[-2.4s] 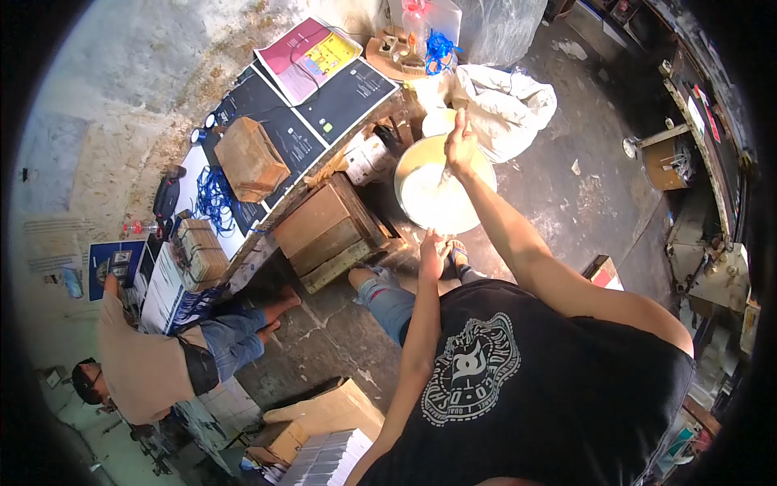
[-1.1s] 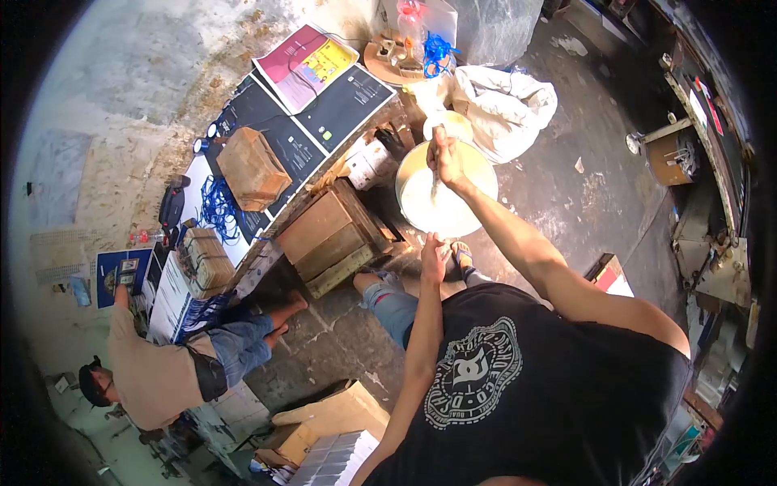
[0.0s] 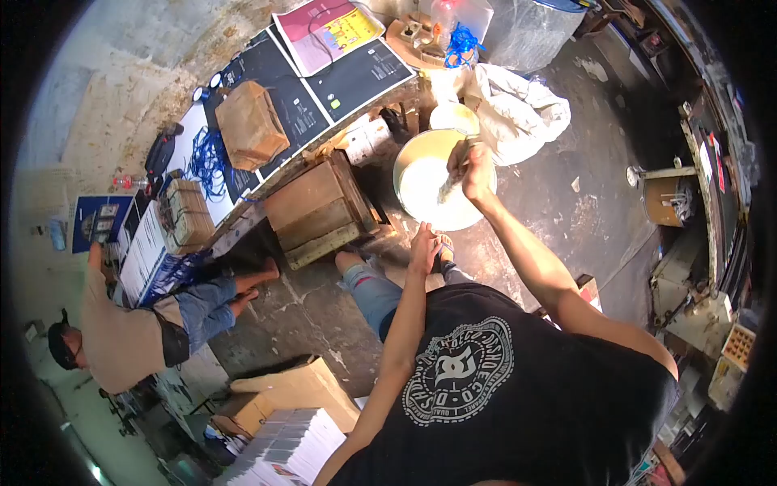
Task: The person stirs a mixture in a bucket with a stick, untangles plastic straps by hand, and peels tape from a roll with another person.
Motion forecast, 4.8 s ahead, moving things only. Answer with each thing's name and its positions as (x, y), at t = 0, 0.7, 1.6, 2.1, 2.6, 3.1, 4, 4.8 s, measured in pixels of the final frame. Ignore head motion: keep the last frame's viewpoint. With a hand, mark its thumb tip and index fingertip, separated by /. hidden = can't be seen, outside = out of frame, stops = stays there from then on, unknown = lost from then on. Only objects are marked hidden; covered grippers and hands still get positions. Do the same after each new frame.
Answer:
wooden stirring stick: (459, 168) (450, 165) (446, 164) (467, 154) (460, 167) (469, 165) (469, 157) (458, 169)
right hand: (473, 150)/(467, 170) (469, 148)/(450, 162) (475, 135)/(453, 138) (513, 128)/(483, 133) (514, 126)/(483, 142) (536, 130)/(492, 146) (540, 119)/(492, 136) (503, 133)/(468, 157)

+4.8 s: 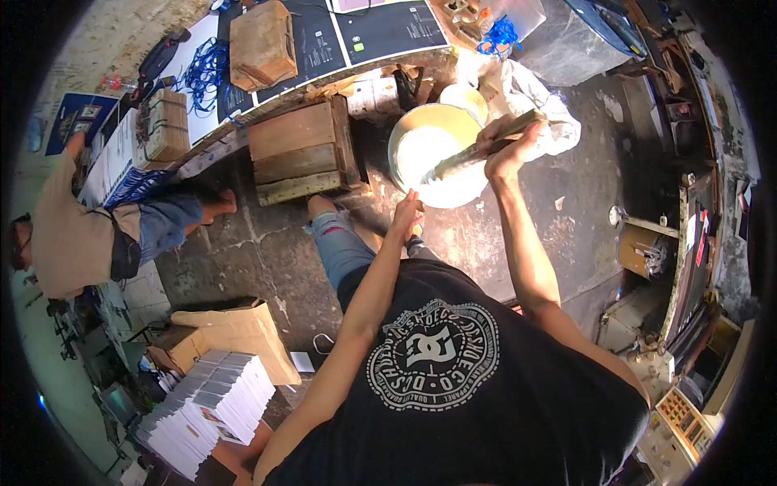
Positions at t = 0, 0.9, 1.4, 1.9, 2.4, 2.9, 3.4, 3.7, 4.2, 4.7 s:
right hand: (542, 128)/(496, 138) (550, 128)/(502, 131) (549, 136)/(501, 140) (536, 147)/(492, 150) (550, 150)/(499, 146) (550, 141)/(497, 141) (532, 136)/(490, 145) (534, 134)/(491, 143) (544, 131)/(497, 135) (551, 121)/(508, 123)

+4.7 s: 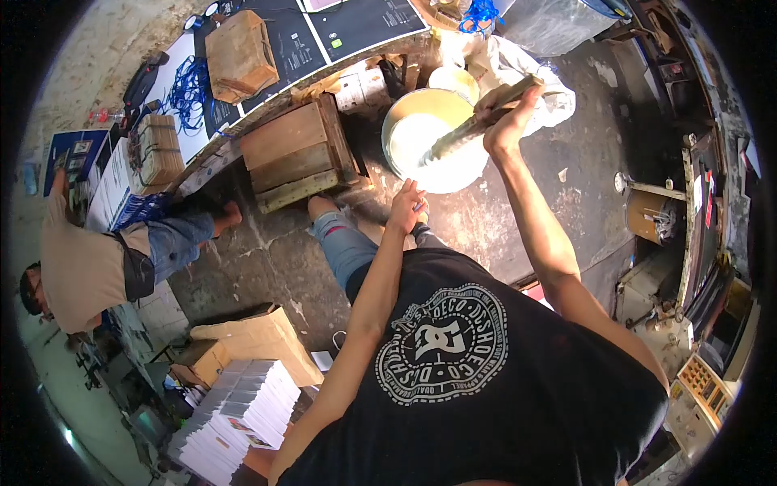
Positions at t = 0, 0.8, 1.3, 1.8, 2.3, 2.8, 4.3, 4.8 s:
wooden stirring stick: (481, 120) (469, 128) (483, 124) (476, 125) (481, 126) (476, 131) (449, 124) (447, 126)
right hand: (538, 93)/(494, 100) (525, 102)/(479, 115) (539, 110)/(494, 109) (529, 99)/(484, 115) (542, 128)/(488, 123) (531, 109)/(485, 119) (487, 86)/(461, 107) (475, 94)/(450, 115)

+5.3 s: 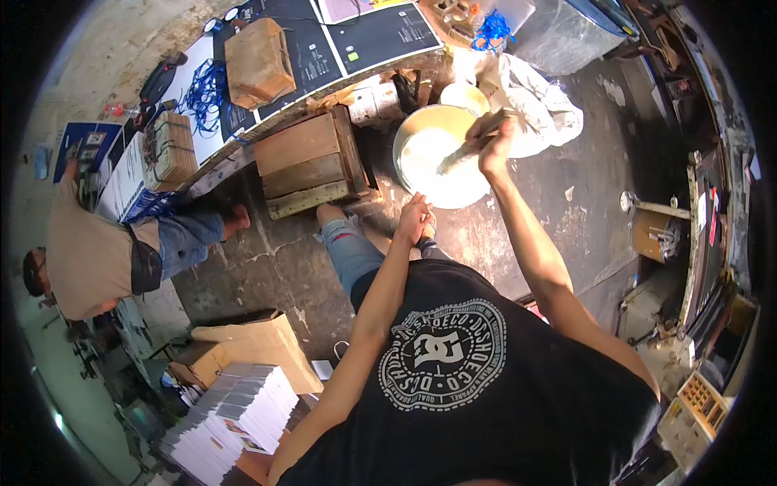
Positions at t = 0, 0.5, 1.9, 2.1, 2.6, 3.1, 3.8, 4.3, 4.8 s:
wooden stirring stick: (474, 142) (480, 131) (436, 121) (442, 113) stops
left hand: (427, 207)/(420, 192) (426, 203)/(419, 194) (428, 208)/(419, 193) (427, 207)/(419, 191) (435, 279)/(430, 275) (430, 309)/(429, 311) (415, 325)/(419, 325) (441, 272)/(441, 274) (506, 240)/(509, 246)
right hand: (512, 124)/(479, 130) (519, 122)/(478, 130) (436, 107)/(437, 115) (435, 106)/(447, 86) (461, 113)/(469, 85) (537, 212)/(544, 209) (559, 253)/(562, 251) (552, 114)/(556, 108) (509, 32)/(505, 13)

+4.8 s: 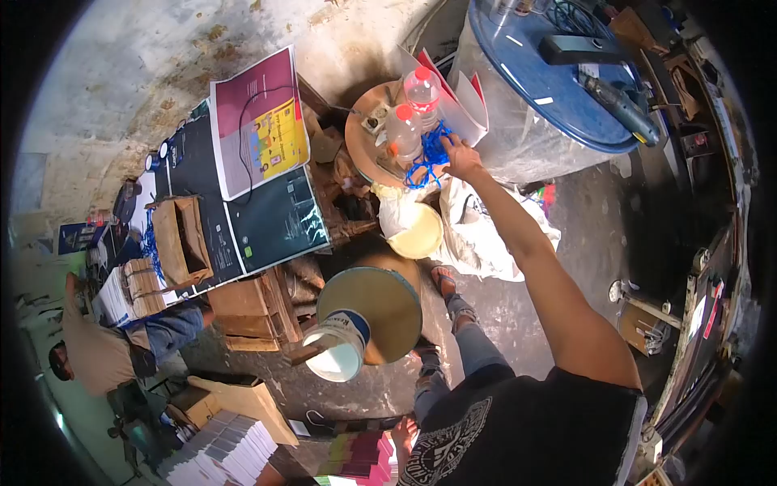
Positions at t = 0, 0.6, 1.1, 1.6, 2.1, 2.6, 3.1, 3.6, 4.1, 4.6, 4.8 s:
tangled bundle of blue ribbon: (430, 152) (425, 158) (425, 158) (430, 157) (432, 163) (457, 171) (587, 306) (621, 386) (676, 335) (717, 241) (732, 206)
left hand: (403, 416)/(409, 417) (416, 412)/(420, 413) (419, 415)/(421, 414) (415, 392)/(413, 391) (421, 401)/(418, 400) (427, 409)/(425, 405) (435, 391)/(435, 388) (560, 335)/(553, 324) (681, 344)/(679, 325) (722, 241)/(718, 239) (737, 202)/(732, 203)
right hand: (446, 172)/(444, 139) (438, 160)/(426, 134) (435, 162)/(428, 134) (432, 167)/(435, 130) (432, 165)/(431, 140) (459, 178)/(466, 165) (597, 310)/(590, 283) (634, 392)/(626, 377) (685, 340)/(678, 330) (734, 241)/(718, 235) (742, 220)/(736, 210)

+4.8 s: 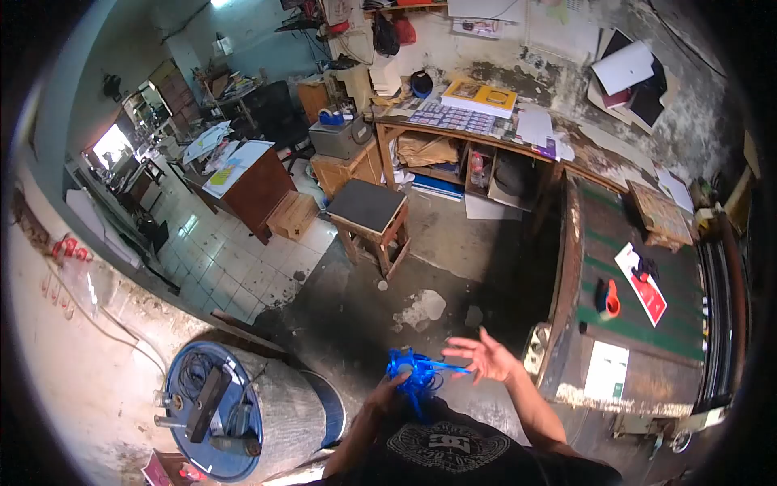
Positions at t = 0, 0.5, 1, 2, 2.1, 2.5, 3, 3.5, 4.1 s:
tangled bundle of blue ribbon: (415, 374) (428, 223) (415, 159) (404, 105) (404, 105) (400, 103) (400, 105) (404, 95) (404, 89)
blue ribbon roll: hidden hidden hidden hidden hidden hidden hidden (405, 93) (447, 43)
orange tape dispenser: (609, 300) (608, 301) (559, 217) (467, 116) (456, 108) (466, 106) stops
left hand: (406, 373)/(420, 362) (421, 219)/(426, 222) (413, 155)/(415, 160) (401, 99)/(394, 105) (394, 99)/(387, 105) (388, 98)/(383, 102) (385, 102)/(383, 105) (394, 102)/(391, 99) (397, 89)/(386, 89)
right hand: (486, 326)/(452, 341) (574, 253)/(585, 251) (536, 177)/(541, 176) (455, 101)/(457, 95) (441, 91)/(443, 87) (407, 102)/(404, 98) (400, 99)/(405, 101) (409, 89)/(408, 91) (453, 39)/(444, 43)

